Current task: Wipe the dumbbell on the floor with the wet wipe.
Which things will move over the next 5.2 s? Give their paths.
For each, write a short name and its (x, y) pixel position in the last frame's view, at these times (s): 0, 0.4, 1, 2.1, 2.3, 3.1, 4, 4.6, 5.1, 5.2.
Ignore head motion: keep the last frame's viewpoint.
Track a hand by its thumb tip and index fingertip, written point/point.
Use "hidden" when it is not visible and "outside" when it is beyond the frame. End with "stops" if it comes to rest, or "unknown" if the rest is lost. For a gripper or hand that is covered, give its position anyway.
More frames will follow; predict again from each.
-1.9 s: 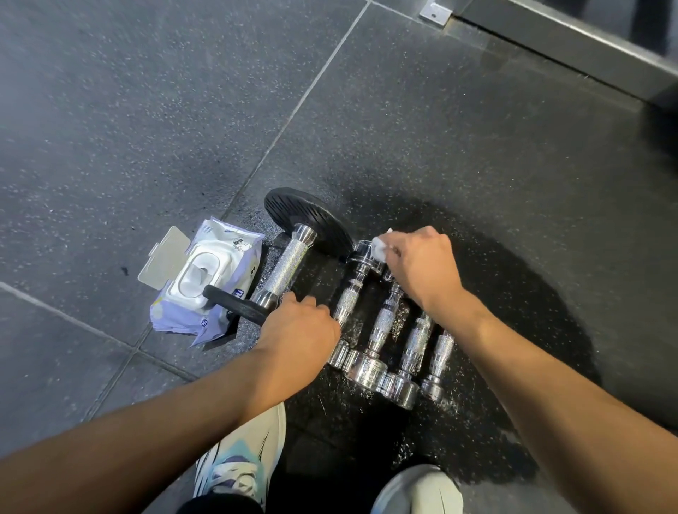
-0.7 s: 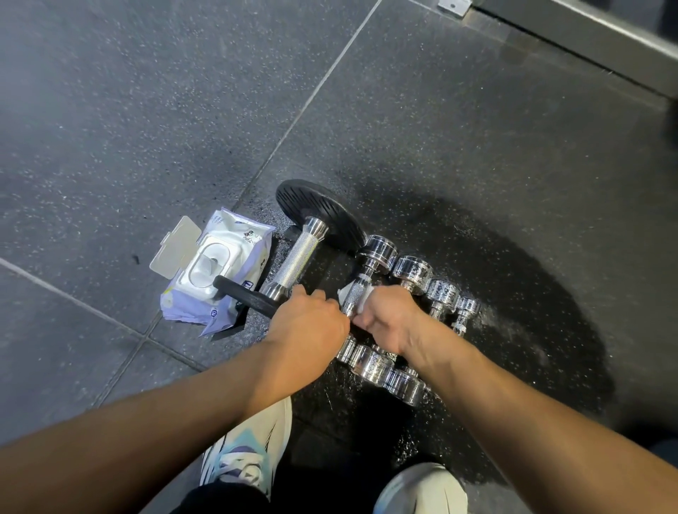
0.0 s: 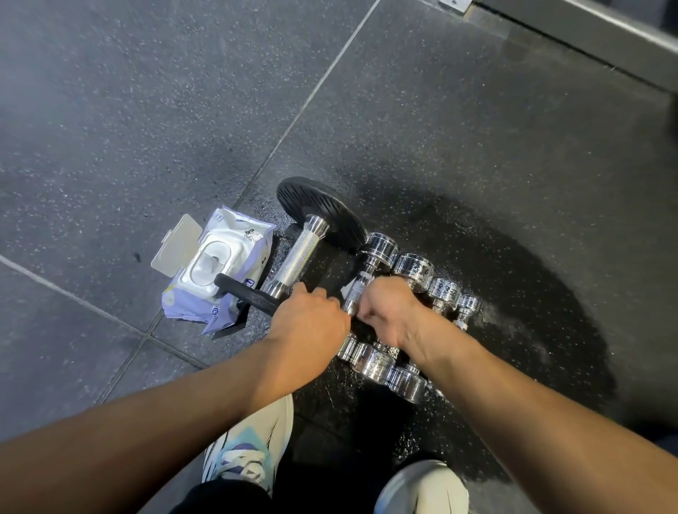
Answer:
white wet wipe: (353, 290) (365, 289) (364, 283) hidden hidden (342, 284) (364, 264) (361, 275) (358, 269) (362, 268)
right hand: (365, 325)/(358, 302) (373, 299)/(362, 289) (372, 315)/(358, 290) (347, 296)/(340, 284) (354, 311)/(357, 319) (361, 310)/(340, 299) (370, 302)/(343, 275) (360, 306)/(330, 290) (367, 298)/(340, 271) (367, 306)/(346, 278)

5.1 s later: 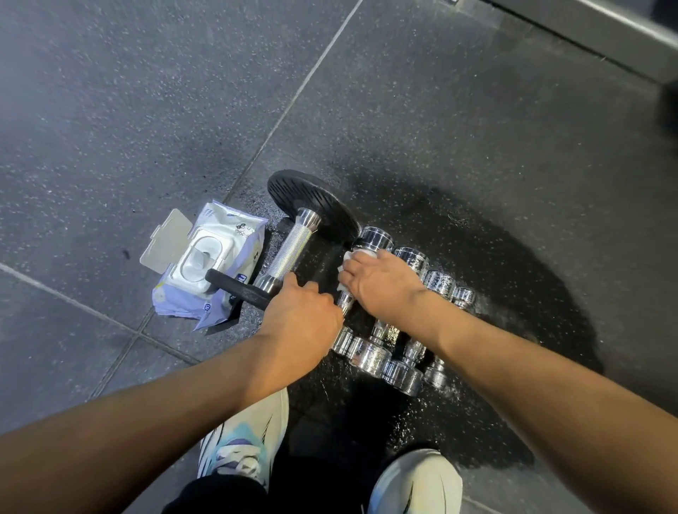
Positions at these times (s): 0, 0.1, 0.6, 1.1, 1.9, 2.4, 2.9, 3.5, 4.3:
white wet wipe: (352, 263) (355, 261) (377, 290) (359, 296) (371, 290) (352, 285) (354, 269) (355, 290) (458, 222)
right hand: (361, 291)/(333, 265) (361, 300)/(340, 272) (379, 297)/(378, 280) (361, 313)/(350, 303) (379, 297)/(373, 283) (376, 325)/(330, 305) (376, 294)/(350, 263) (372, 335)/(334, 300) (474, 235)/(466, 211)

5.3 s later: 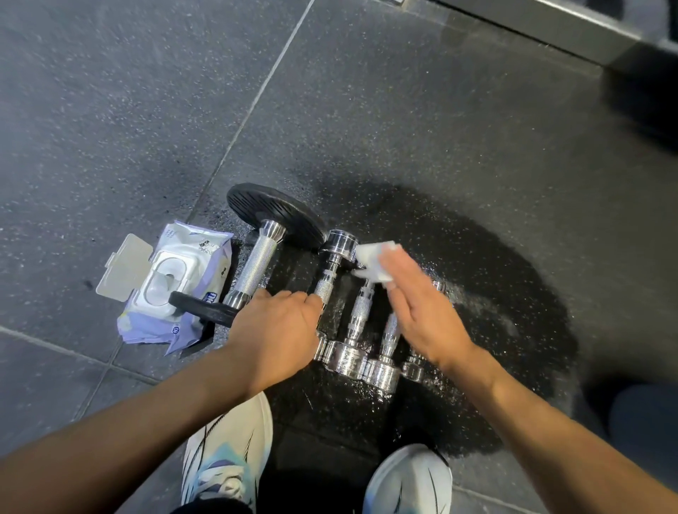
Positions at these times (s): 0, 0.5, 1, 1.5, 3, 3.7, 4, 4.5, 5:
white wet wipe: (373, 261) (359, 316) (367, 286) (356, 284) (353, 341) (325, 352) (371, 357) (369, 329) (353, 313)
left hand: (306, 316)/(313, 309) (310, 310)/(312, 310) (300, 313)/(310, 307) (298, 316)/(309, 309) (291, 319)/(310, 311) (300, 317)/(311, 310) (292, 319)/(310, 311) (293, 318)/(310, 309) (305, 329)/(306, 325)
right hand: (392, 283)/(381, 253) (363, 342)/(344, 319) (381, 304)/(371, 289) (363, 313)/(361, 289) (385, 402)/(343, 363) (332, 400)/(323, 384) (372, 406)/(363, 374) (381, 352)/(362, 329) (360, 336)/(349, 324)

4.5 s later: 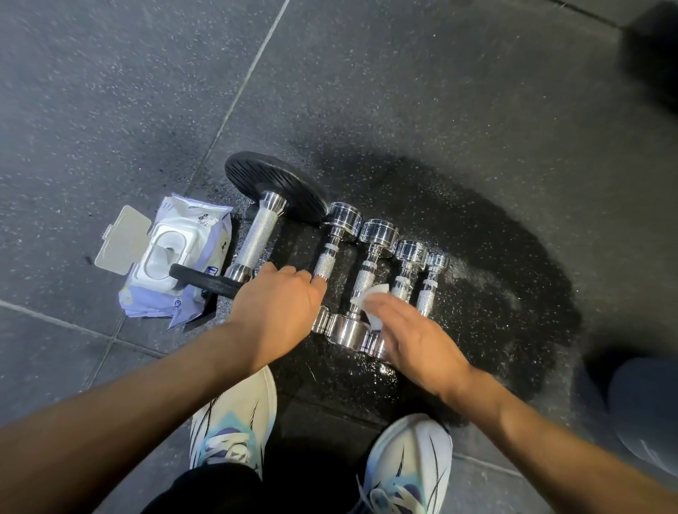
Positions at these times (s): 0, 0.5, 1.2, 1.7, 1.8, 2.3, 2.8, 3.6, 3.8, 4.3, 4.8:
white wet wipe: (372, 302) (355, 287) (346, 293) (368, 276) (366, 278) (360, 277) (359, 286) (356, 270) (360, 280) (362, 299) (374, 274)
left hand: (296, 291)/(312, 282) (307, 302)/(308, 298) (344, 361)/(345, 327) (346, 345)/(351, 313) (345, 346)/(351, 316) (344, 351)/(353, 318) (345, 349)/(354, 320) (346, 345)/(356, 312) stops
right hand: (384, 324)/(365, 302) (363, 309)/(352, 297) (356, 302)/(348, 295) (378, 277)/(372, 271) (375, 287)/(366, 274) (370, 285)/(364, 269) (377, 301)/(355, 270) (361, 314)/(346, 304) (372, 284)/(346, 267) (369, 313)/(352, 308) (384, 292)/(376, 264)

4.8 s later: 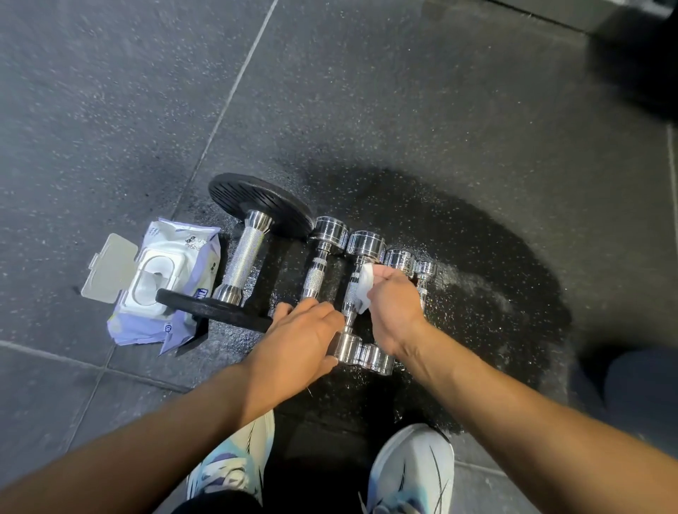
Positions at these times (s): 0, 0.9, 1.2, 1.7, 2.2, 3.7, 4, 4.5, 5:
white wet wipe: (364, 286) hidden hidden hidden (358, 329) (358, 234) (343, 292) (342, 332) (345, 325)
left hand: (339, 357)/(346, 324) (337, 365)/(340, 316) (343, 362)/(340, 303) (341, 363)/(339, 306) (341, 362)/(335, 307) (341, 356)/(338, 308) (344, 363)/(336, 299) (339, 363)/(336, 302) (318, 353)/(338, 305)
right hand: (375, 303)/(365, 275) (336, 332)/(343, 342) (332, 330)/(335, 332) (338, 327)/(346, 335) (364, 328)/(364, 322) (381, 241)/(369, 227) (352, 292)/(340, 282) (352, 339)/(339, 334) (350, 327)/(337, 315)

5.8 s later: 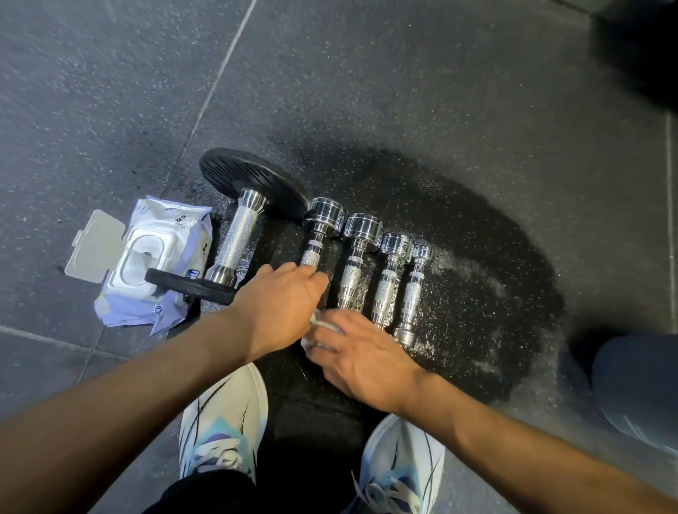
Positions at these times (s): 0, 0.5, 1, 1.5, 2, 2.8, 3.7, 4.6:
white wet wipe: (316, 329) (342, 339) (350, 334) (354, 270) (345, 301) (346, 277) (344, 276) (341, 306)
left hand: (302, 301)/(322, 285) (303, 306)/(324, 292) (311, 321)/(321, 301) (323, 329)/(322, 299) (324, 337)/(329, 300) (329, 335)/(334, 301) stops
right hand: (321, 362)/(309, 352) (355, 350)/(348, 342) (354, 351)/(354, 344) (369, 276)/(364, 271) (357, 322)/(340, 309) (364, 303)/(338, 276) (361, 295)/(335, 270) (357, 315)/(338, 308)

